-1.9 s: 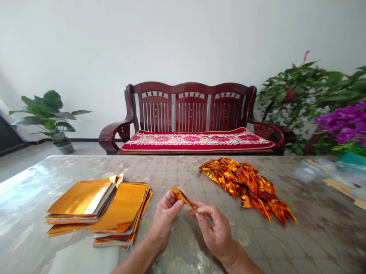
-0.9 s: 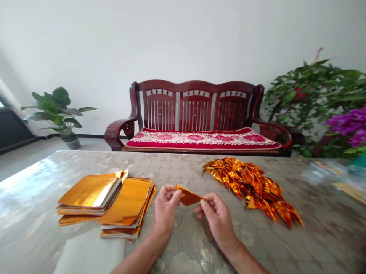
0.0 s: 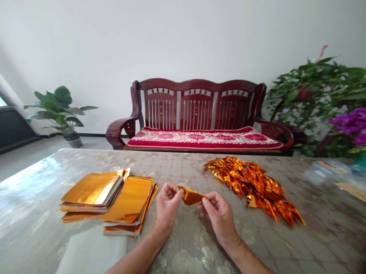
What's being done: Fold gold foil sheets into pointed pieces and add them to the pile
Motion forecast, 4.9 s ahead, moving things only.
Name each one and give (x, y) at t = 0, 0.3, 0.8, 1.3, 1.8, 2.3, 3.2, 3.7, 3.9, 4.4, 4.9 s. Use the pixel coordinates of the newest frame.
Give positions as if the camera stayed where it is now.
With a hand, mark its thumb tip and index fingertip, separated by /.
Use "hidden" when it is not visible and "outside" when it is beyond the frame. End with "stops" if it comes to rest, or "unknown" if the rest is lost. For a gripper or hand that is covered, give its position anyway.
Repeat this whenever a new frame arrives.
folded gold foil piece: (192, 196) (192, 197) (192, 196) (194, 198) (193, 198) (195, 203) stops
left hand: (183, 188)/(177, 192) (186, 191)/(178, 193) (182, 189)/(184, 195) (187, 192)/(183, 182) (187, 193)/(185, 190) (190, 198)/(188, 196) (192, 197)/(182, 200) (188, 198)/(187, 186) (189, 203)/(190, 193) (185, 197)/(180, 203) (189, 197)/(182, 200)

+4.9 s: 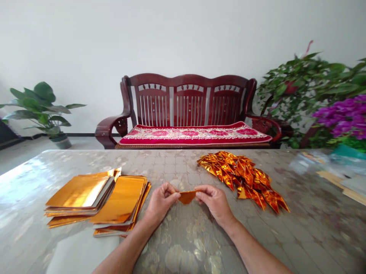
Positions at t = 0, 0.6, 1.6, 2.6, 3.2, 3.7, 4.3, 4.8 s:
left hand: (181, 193)/(174, 197) (183, 194)/(176, 194) (180, 192)/(178, 188) (176, 196)/(181, 196) (177, 196)/(181, 199) (176, 195)/(180, 199) (180, 199)/(185, 201) (182, 199)/(185, 201)
right hand: (196, 192)/(195, 190) (196, 190)/(197, 193) (196, 190)/(197, 192) (195, 195)/(190, 197) (198, 195)/(187, 195) (193, 202)/(189, 202) stops

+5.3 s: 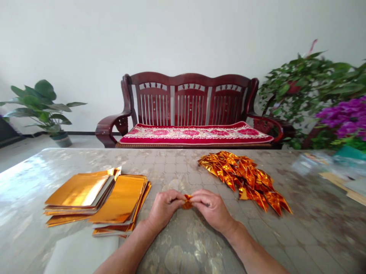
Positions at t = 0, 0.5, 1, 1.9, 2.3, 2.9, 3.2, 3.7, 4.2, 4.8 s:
left hand: (184, 200)/(188, 203) (185, 200)/(187, 204) (184, 200)/(187, 205) (184, 199)/(187, 203) (186, 202)/(188, 207) (182, 195)/(183, 196) (181, 196)/(183, 197) (181, 197)/(183, 197) (181, 198)/(184, 202) (181, 204)/(189, 212)

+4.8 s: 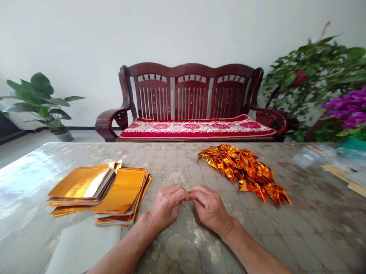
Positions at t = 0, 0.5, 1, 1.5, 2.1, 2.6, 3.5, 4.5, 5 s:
folded gold foil piece: (189, 196) (185, 191) (186, 192) (186, 194) (187, 193) (188, 195) (188, 193) (183, 188) (186, 190)
left hand: (181, 196)/(188, 203) (180, 189)/(184, 191) (182, 191)/(184, 194) (185, 193)/(186, 198) (185, 192)/(186, 197) (186, 193)/(187, 197) (186, 193)/(187, 198) (176, 185)/(181, 186) (177, 189)/(183, 191)
right hand: (193, 195)/(186, 200) (193, 194)/(185, 193) (192, 192)/(186, 193) (191, 193)/(186, 195) (192, 192)/(187, 194) (194, 191)/(190, 195) (193, 191)/(188, 194) (194, 193)/(182, 188) (193, 194)/(186, 191)

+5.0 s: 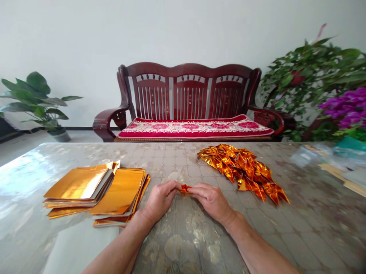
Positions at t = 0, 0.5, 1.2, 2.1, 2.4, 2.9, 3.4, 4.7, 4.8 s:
folded gold foil piece: (185, 190) (186, 191) (183, 189) (185, 188) (186, 188) (186, 189) (188, 189) (191, 195) (191, 195)
left hand: (176, 189)/(182, 191) (180, 192)/(187, 192) (175, 190)/(180, 192) (178, 190)/(182, 191) (179, 190)/(185, 191) (181, 191)/(187, 192) (181, 190)/(187, 191) (185, 199)/(193, 200) (185, 199)/(193, 201)

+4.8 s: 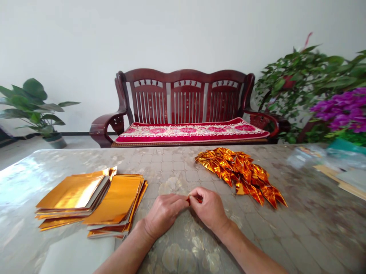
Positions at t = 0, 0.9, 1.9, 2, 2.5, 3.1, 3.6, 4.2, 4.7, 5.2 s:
folded gold foil piece: (189, 200) (185, 193) (186, 197) (186, 197) (185, 199) (185, 197) (185, 196) stops
left hand: (183, 205)/(191, 207) (176, 194)/(182, 195) (181, 196)/(185, 197) (182, 197)/(186, 197) (182, 199)/(185, 200) (181, 197)/(185, 201) (180, 199)/(186, 200) (180, 196)/(184, 198) (173, 195)/(180, 196) (172, 196)/(179, 197)
right hand: (192, 196)/(189, 200) (195, 194)/(187, 195) (190, 197)/(185, 196) (190, 197)/(185, 197) (189, 199)/(184, 200) (191, 197)/(184, 199) (191, 197)/(183, 197) (190, 197)/(183, 195) (191, 198)/(184, 197) (192, 197)/(185, 197)

